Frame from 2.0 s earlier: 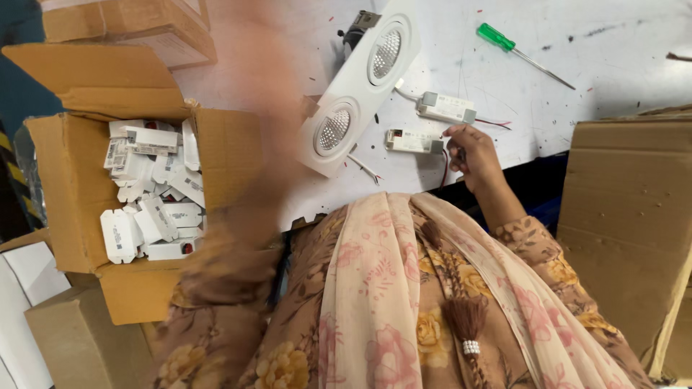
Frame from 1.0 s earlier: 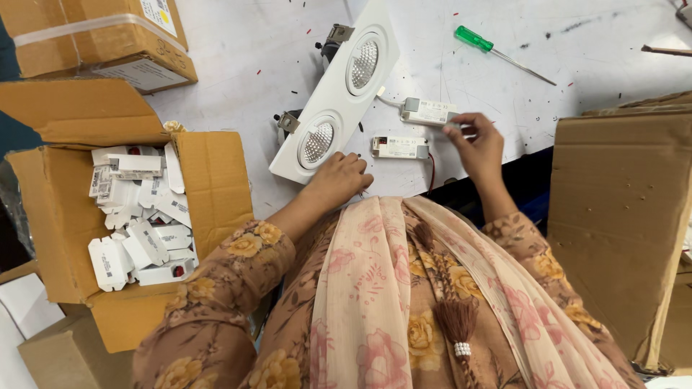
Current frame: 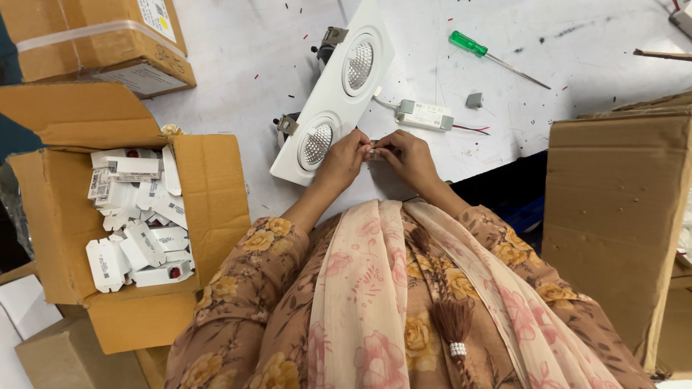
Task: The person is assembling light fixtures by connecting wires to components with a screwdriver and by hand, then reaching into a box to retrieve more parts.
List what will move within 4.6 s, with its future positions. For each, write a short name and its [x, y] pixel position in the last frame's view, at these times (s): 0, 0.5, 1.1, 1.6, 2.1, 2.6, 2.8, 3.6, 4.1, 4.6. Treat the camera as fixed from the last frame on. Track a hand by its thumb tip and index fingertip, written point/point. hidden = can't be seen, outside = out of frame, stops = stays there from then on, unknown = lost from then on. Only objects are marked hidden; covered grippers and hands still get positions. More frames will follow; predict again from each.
green-handled screwdriver: [490, 56] [490, 56] [471, 49] [501, 59] [395, 145] [404, 147] [403, 146] [414, 139] [425, 133] [417, 132]
white LED driver with open terminal: [381, 151] [394, 153] [394, 153] [394, 153] [385, 157] stops
right hand: [379, 151]/[380, 144] [408, 130]/[408, 130] [471, 68]/[476, 33] [493, 71]/[483, 65] [387, 155]/[388, 138] [383, 151]/[390, 142] [380, 152]/[387, 145] [432, 117]/[419, 120] [473, 117]/[435, 143] [462, 117]/[428, 143]

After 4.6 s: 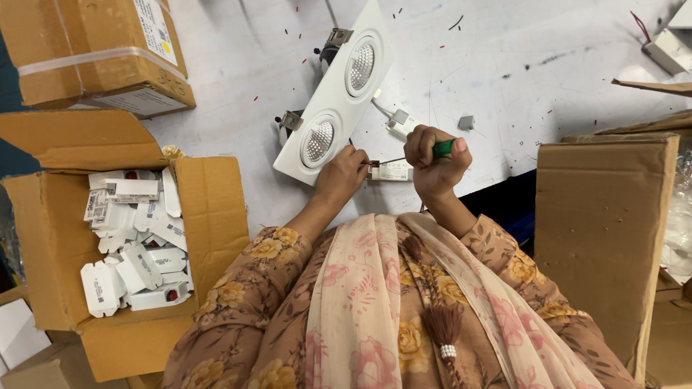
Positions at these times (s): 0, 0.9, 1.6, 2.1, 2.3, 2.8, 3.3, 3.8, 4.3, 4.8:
green-handled screwdriver: [424, 152] [413, 161] [417, 162] [416, 163] [416, 165] [416, 171] [413, 178] [433, 164] [430, 164] [426, 166]
right hand: [462, 139]/[430, 162] [443, 154]/[417, 174] [446, 155]/[421, 174] [444, 158]/[420, 177] [443, 161]/[420, 176] [441, 172]/[423, 179] [434, 183]/[418, 188] [477, 157]/[437, 170] [470, 157]/[432, 171] [462, 163]/[427, 176]

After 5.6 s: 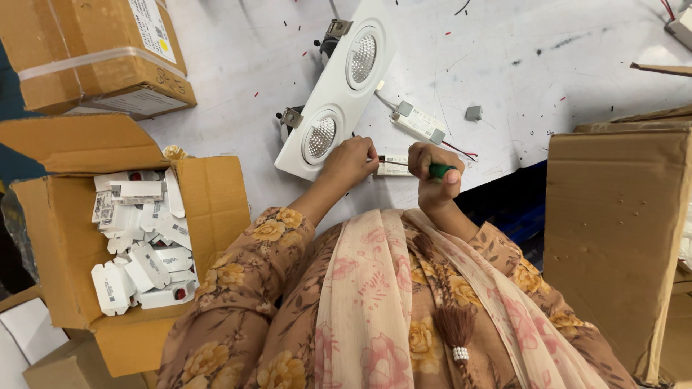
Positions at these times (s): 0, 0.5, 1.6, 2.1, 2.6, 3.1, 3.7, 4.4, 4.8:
green-handled screwdriver: [426, 169] [426, 171] [429, 174] [425, 174] [426, 177] [441, 182] [426, 177] stops
left hand: [374, 163]/[370, 160] [376, 162]/[369, 157] [369, 165]/[369, 154] [373, 160]/[363, 158] [368, 168]/[358, 170] [369, 173]/[364, 167] [368, 171]/[360, 165] [370, 167]/[367, 160] [364, 165]/[368, 160]
right hand: [457, 171]/[430, 177] [457, 172]/[431, 179] [457, 178]/[432, 184] [457, 177]/[430, 184] [444, 184]/[421, 187] [456, 187]/[427, 192] [454, 181]/[425, 188] [456, 181]/[430, 187] [459, 177]/[431, 184]

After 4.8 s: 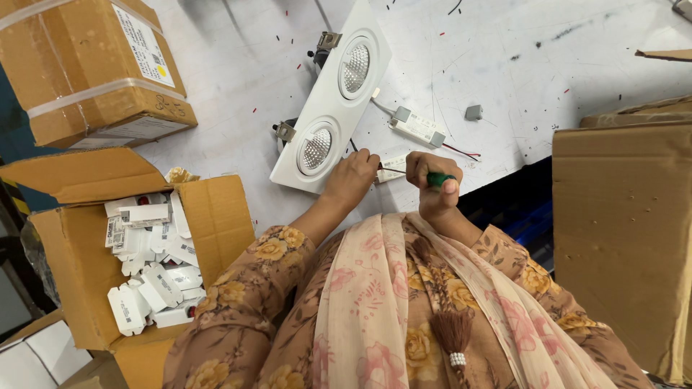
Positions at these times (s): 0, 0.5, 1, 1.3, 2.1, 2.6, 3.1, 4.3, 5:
right hand: [453, 179]/[429, 186] [455, 179]/[431, 186] [454, 178]/[430, 187] [452, 180]/[429, 188] [452, 186]/[428, 192] [465, 181]/[434, 189] [466, 192]/[436, 194] [403, 187]/[404, 161] [402, 191]/[402, 164]

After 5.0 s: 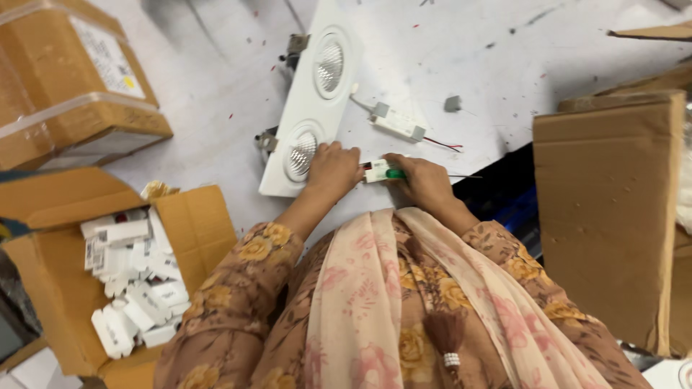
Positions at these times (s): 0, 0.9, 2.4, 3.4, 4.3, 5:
green-handled screwdriver: [400, 174] outside [513, 168] [402, 178] [423, 175] [422, 178]
right hand: [389, 183]/[387, 157] [680, 206]/outside [503, 177]/[503, 154] [389, 188]/[394, 166] [455, 174]/[438, 191] [452, 173]/[439, 191]

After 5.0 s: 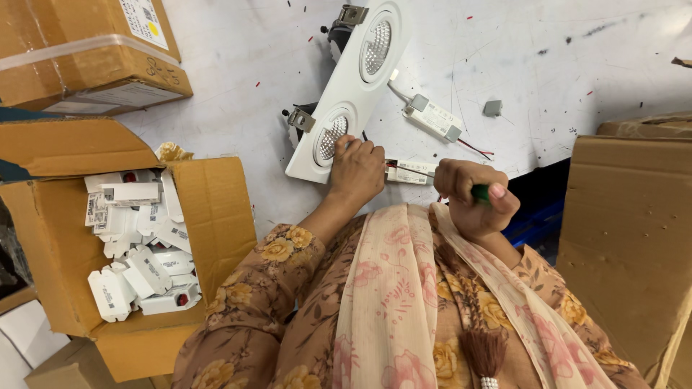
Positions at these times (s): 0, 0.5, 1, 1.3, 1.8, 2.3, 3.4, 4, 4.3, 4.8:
green-handled screwdriver: [460, 186] [459, 186] [453, 192] [449, 196] [454, 192] [540, 165] [490, 138] [500, 84] stops
white LED driver with open terminal: [411, 173] [411, 173] [411, 173] [411, 173] [411, 173] [411, 173] [411, 173] [416, 161] [411, 162] [392, 163]
small grey terminal cap: [492, 108] [492, 108] [492, 108] [492, 108] [492, 108] [492, 108] hidden [410, 162] [421, 174] [403, 161]
left hand: [380, 164]/[376, 162] [382, 163]/[378, 161] [374, 164]/[377, 161] [377, 166]/[381, 158] [379, 162]/[385, 159] [387, 165]/[380, 157] [408, 108]/[404, 109] [397, 160]/[399, 155] [401, 170]/[403, 164] [340, 161]/[338, 155]
right hand: [497, 186]/[473, 202] [492, 189]/[471, 204] [484, 199]/[469, 206] [476, 203]/[463, 209] [483, 198]/[466, 206] [624, 164]/[561, 162] [530, 143]/[520, 138] [459, 156]/[471, 138] [424, 186]/[425, 163] [402, 168]/[400, 151]

